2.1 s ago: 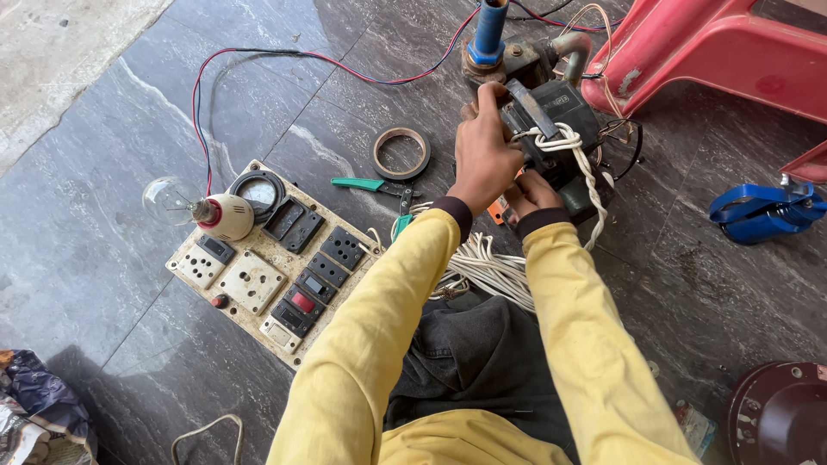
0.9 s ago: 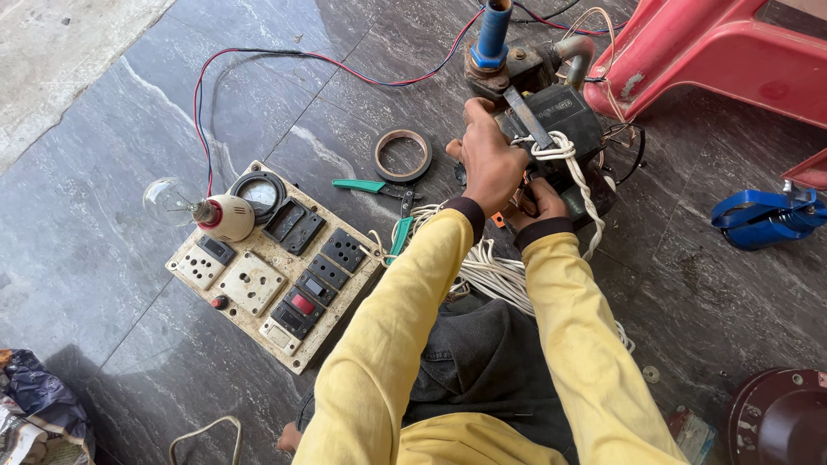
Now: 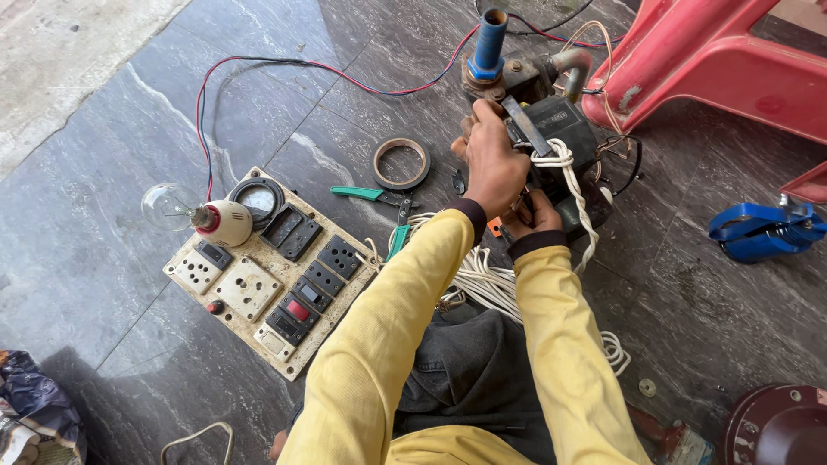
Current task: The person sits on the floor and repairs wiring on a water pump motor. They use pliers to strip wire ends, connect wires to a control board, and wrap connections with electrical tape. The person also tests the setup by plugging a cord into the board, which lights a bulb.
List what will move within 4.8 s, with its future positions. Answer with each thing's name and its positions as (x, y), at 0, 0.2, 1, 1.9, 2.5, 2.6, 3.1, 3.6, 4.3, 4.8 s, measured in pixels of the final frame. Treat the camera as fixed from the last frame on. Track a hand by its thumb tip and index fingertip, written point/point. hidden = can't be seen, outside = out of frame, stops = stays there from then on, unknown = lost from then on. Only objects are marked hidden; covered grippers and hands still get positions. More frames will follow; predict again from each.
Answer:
short black motor wire: hidden hidden hidden hidden hidden (525, 201) (519, 205) (515, 208) (509, 209) (506, 205)
white twisted power cord: (592, 235) (592, 235) (592, 235) (592, 235) (592, 235) (592, 235) (592, 235) (593, 241) (588, 250) (587, 253)
left hand: (511, 151)/(498, 109) (511, 153)/(498, 115) (507, 153)/(494, 110) (518, 145)/(503, 99) (508, 124)/(509, 68) (519, 119)/(520, 71) (482, 154)/(469, 142) (493, 248)/(491, 213) (461, 236)/(459, 221) (485, 258)/(488, 221)
right hand: (490, 201)/(510, 197) (511, 188)/(515, 190) (501, 197)/(515, 194) (505, 193)/(520, 180) (552, 209)/(541, 226) (516, 220)/(530, 226) (482, 235)/(503, 237) (482, 230)/(484, 212) (464, 252)/(502, 221) (493, 231)/(492, 223)

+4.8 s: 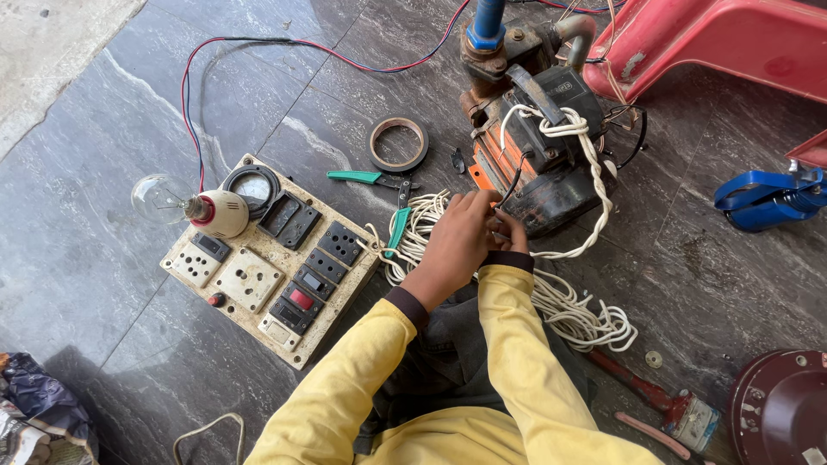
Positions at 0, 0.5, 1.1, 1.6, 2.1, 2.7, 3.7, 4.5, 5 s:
left hand: (495, 239)/(498, 200) (494, 234)/(509, 216) (492, 239)/(507, 223) (492, 246)/(497, 233) (498, 244)/(499, 235) (488, 265)/(487, 260) (491, 219)/(478, 199) (460, 216)/(455, 188) (466, 197)/(453, 174)
right hand: (501, 210)/(499, 202) (515, 200)/(517, 193) (510, 203)/(513, 201) (492, 223)/(505, 215) (505, 222)/(517, 213) (512, 220)/(508, 222) (475, 227)/(481, 217) (468, 225)/(476, 219) (471, 223)/(473, 218)

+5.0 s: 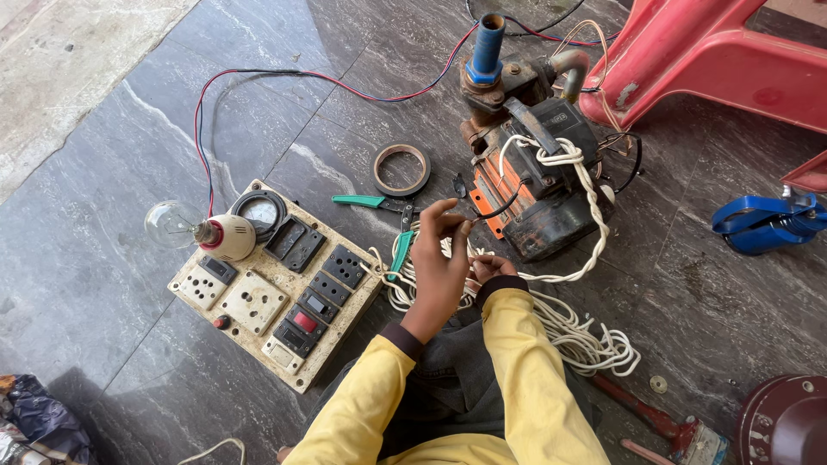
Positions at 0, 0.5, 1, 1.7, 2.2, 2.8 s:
left hand: (466, 225)/(453, 203) (452, 219)/(437, 195) (472, 243)/(512, 211) (447, 218)/(493, 193) (449, 219)/(434, 202) (458, 221)/(436, 205)
right hand: (471, 249)/(473, 243) (480, 248)/(480, 248) (482, 247)/(484, 246) (481, 254)/(483, 247) (481, 256)/(481, 246) (499, 254)/(503, 249)

